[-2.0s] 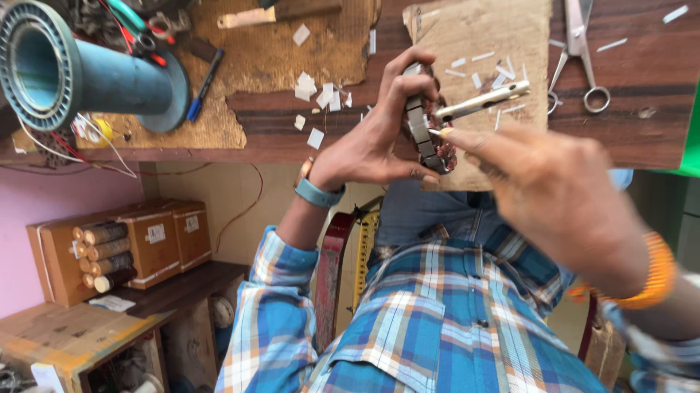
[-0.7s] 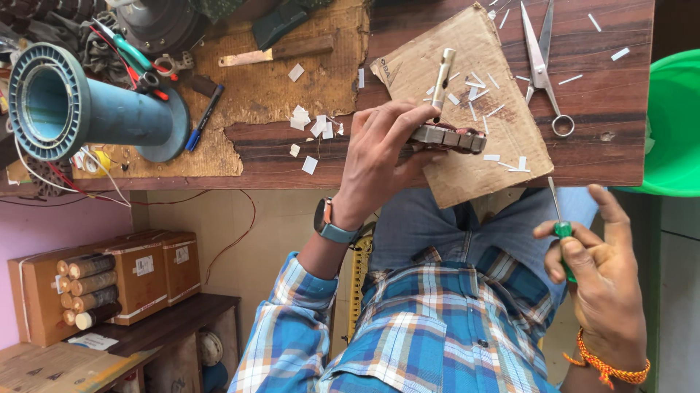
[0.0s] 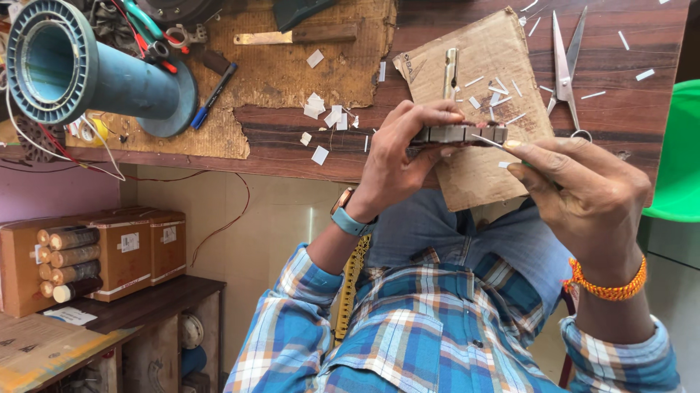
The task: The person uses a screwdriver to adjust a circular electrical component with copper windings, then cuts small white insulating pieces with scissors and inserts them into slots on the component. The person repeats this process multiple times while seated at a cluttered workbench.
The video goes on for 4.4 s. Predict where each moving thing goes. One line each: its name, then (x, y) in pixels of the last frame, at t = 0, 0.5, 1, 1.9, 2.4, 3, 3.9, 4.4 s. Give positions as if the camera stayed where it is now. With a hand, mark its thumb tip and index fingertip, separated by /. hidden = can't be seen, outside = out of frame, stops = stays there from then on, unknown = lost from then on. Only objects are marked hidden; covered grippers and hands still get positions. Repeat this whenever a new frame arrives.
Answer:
circular stator with copper windings: (459, 134) (461, 139) (457, 130) (454, 130) (457, 131) (451, 132) (455, 126) (472, 121)
green-handled screwdriver: (520, 156) (497, 155) (478, 146) (634, 86) (647, 148) (552, 136) (557, 125) (568, 122)
left hand: (449, 152)/(453, 117) (455, 156)/(460, 125) (453, 148)/(459, 115) (454, 151)/(454, 114) (450, 142)/(454, 115) (455, 145)/(457, 115) (455, 139)/(461, 107) (475, 137)/(488, 91)
right hand: (509, 161)/(517, 140) (513, 167)/(502, 147) (495, 169)/(494, 152) (645, 81)/(642, 55) (638, 169)/(667, 123) (525, 145)/(545, 108) (523, 121)/(541, 108) (541, 124)/(553, 109)

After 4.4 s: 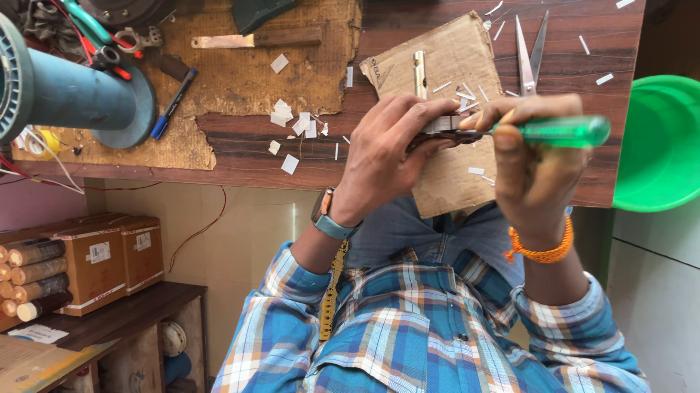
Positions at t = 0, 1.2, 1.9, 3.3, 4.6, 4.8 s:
circular stator with copper windings: (440, 127) (421, 142) (415, 148) (397, 122) (454, 80) (444, 88)
green-handled screwdriver: (530, 131) (508, 162) (538, 172) (466, 108) stops
left hand: (443, 142)/(454, 97) (414, 167)/(447, 135) (414, 166)/(414, 131) (392, 137)/(400, 87) (463, 89)/(454, 38) (432, 102)/(398, 31)
right hand: (504, 136)/(517, 117) (480, 158)/(495, 145) (513, 155)/(524, 154) (426, 140)/(417, 126) (524, 116)/(558, 104) (527, 113)/(554, 93)

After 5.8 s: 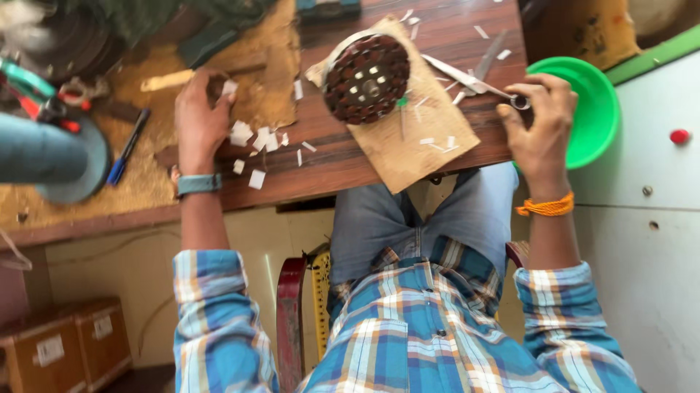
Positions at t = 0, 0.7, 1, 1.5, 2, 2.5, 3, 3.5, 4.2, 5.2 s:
steel scissors: (476, 83) (467, 71) (470, 64) (481, 48) (504, 164) (368, 204) (449, 213) (418, 224) (415, 226) (452, 180)
small white insulating paper piece: (229, 88) (209, 114) (216, 150) (252, 167) (328, 181) (339, 145) (403, 170) (395, 184) (386, 191) (406, 220)
left hand: (237, 86)/(225, 66) (218, 111)/(203, 107) (228, 144)/(223, 138) (264, 154)/(264, 150) (329, 181)/(331, 175) (338, 150)/(337, 139) (393, 170)/(399, 158) (390, 182)/(391, 177) (384, 182)/(385, 185) (410, 221)/(420, 187)
right hand: (503, 107)/(513, 92) (462, 112)/(467, 90) (471, 79)/(469, 75) (458, 71)/(507, 23) (513, 135)/(498, 127) (392, 230)/(394, 207) (424, 260)/(418, 241) (430, 281)/(405, 241) (433, 280)/(412, 251) (425, 220)/(422, 202)

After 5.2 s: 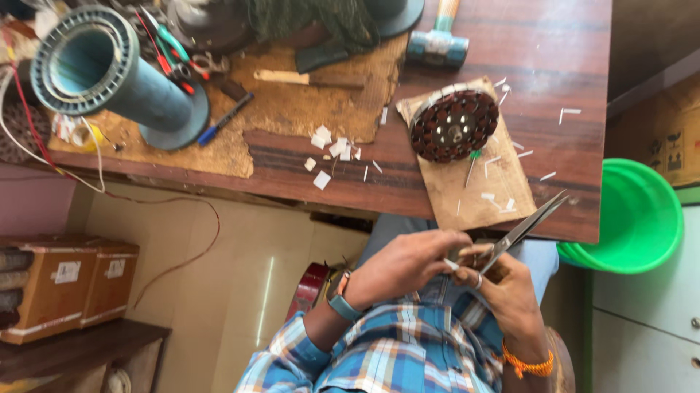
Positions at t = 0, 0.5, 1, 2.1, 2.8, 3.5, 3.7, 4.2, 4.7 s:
steel scissors: (505, 242) (508, 244) (519, 246) (456, 272) (455, 269) (464, 278) (523, 242) (449, 274) (452, 276)
small white insulating paper piece: (451, 264) (466, 258) hidden (442, 221) (439, 219) (438, 217) (434, 195) (442, 215) (441, 222)
left hand: (451, 268)/(472, 239) (462, 265)/(483, 235) (462, 259)/(476, 254) (438, 213)/(439, 212) (435, 210)/(436, 209) (431, 203)/(434, 205) (421, 197)/(426, 198) (432, 215)/(438, 208) (434, 219)/(436, 221)
right hand: (461, 273)/(462, 255) (466, 267)/(468, 252) (464, 259)/(475, 246) (454, 335)/(438, 299) (453, 334)/(438, 297) (459, 327)/(454, 311) (494, 303)/(479, 269) (435, 331)/(431, 284) (445, 331)/(440, 301)

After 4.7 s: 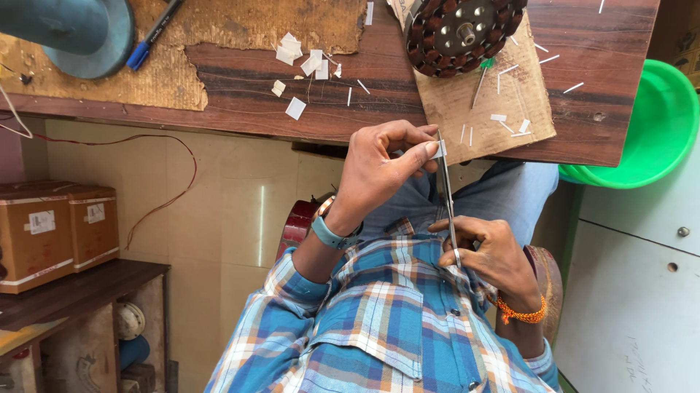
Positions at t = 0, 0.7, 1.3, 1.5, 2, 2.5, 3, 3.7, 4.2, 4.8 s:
steel scissors: (448, 207) (604, 128) (580, 33) stops
small white insulating paper piece: (439, 150) (426, 140) (438, 142) (423, 144) (455, 127) (462, 114) (460, 124) (468, 128) (460, 132) (477, 121)
left hand: (431, 147)/(433, 148) (417, 141)/(417, 136) (432, 150)/(429, 148) (416, 147)/(416, 144) (443, 129)/(445, 129) (458, 116)/(455, 112) (456, 121)/(462, 109) (461, 133)/(462, 124) (456, 134)/(461, 123) (456, 122)/(457, 111)
right hand: (438, 261)/(434, 231) (577, 177)/(602, 128) (446, 145)/(447, 125) (429, 151)/(429, 134) (456, 139)/(465, 125) (470, 120)/(465, 107) (470, 117)/(460, 112) (470, 139)/(479, 126) (472, 132)/(466, 121) (460, 121)/(457, 115)

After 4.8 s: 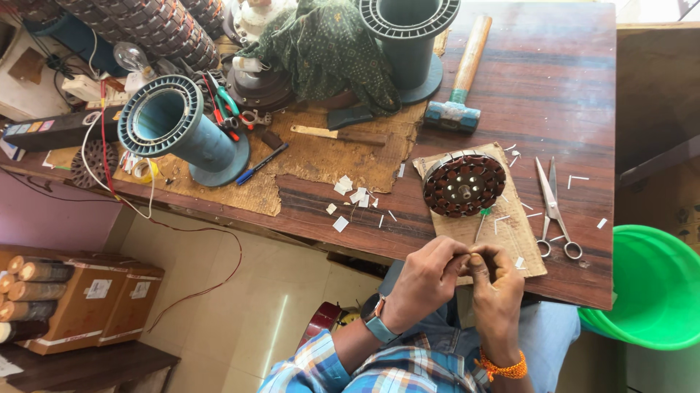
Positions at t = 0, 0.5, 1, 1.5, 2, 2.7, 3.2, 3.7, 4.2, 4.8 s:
small white insulating paper piece: (483, 260) (495, 255) (474, 262) (466, 277) (458, 281) (458, 282) (456, 281) (457, 276) (456, 278) (463, 308)
left hand: (464, 258)/(464, 250) (482, 272)/(485, 263) (468, 265)/(474, 248) (461, 275)/(462, 273) (454, 285)/(451, 279) (455, 283)/(452, 283) (451, 284)/(449, 282) (453, 276)/(450, 271) (448, 277)/(444, 273) (454, 320)/(457, 301)
right hand: (471, 258)/(469, 254) (498, 265)/(500, 248) (477, 267)/(483, 253) (468, 284)/(475, 274) (455, 289)/(467, 283) (460, 287)/(469, 281) (457, 286)/(464, 279) (467, 279)/(464, 270) (458, 278)/(462, 270) (472, 306)/(472, 304)

